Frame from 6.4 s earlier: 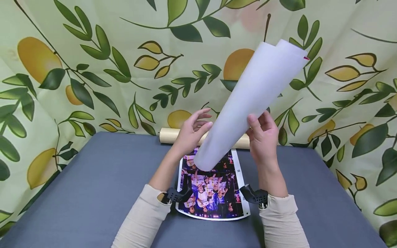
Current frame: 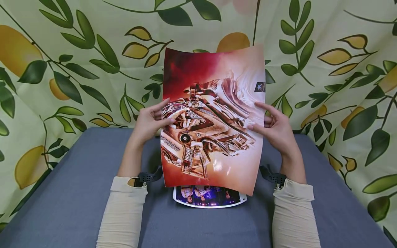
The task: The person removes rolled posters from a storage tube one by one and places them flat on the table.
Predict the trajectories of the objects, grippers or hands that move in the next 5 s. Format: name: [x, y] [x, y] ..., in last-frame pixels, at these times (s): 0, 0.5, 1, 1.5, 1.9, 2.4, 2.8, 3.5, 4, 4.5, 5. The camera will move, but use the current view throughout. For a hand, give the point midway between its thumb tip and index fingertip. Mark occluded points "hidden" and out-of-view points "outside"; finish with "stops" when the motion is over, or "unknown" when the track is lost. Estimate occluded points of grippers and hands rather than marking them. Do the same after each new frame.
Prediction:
red glossy poster with white back: [213, 120] [212, 123] [211, 119] [208, 118] [205, 115] [208, 118] [208, 122] [205, 127] [204, 129] [201, 128] [203, 126]
left hand: [173, 109] [172, 110] [169, 109] [168, 105] [167, 104] [169, 133] [174, 145] [172, 147] [171, 146] [169, 147] [173, 157]
right hand: [254, 115] [254, 117] [255, 115] [251, 126] [240, 142] [241, 145] [241, 148] [238, 151] [241, 152] [237, 159] [237, 159]

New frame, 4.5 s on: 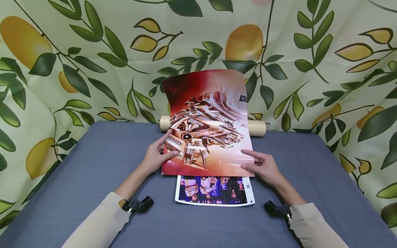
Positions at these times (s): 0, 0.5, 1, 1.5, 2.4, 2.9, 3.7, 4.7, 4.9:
left hand: [176, 143] [179, 153] [178, 152] [178, 152] [173, 152] [181, 154] [177, 147] [184, 150] [183, 149]
right hand: [245, 160] [246, 159] [245, 159] [249, 155] [251, 153] [251, 155] [248, 153] [253, 153] [252, 155]

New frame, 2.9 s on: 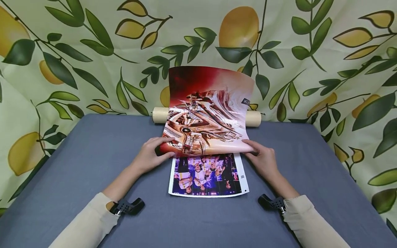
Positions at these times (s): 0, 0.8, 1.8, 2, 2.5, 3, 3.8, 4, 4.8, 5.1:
red glossy poster with white back: [207, 116] [205, 112] [207, 113] [208, 115] [207, 123] [207, 126] [209, 129] [210, 130] [208, 134] [207, 135]

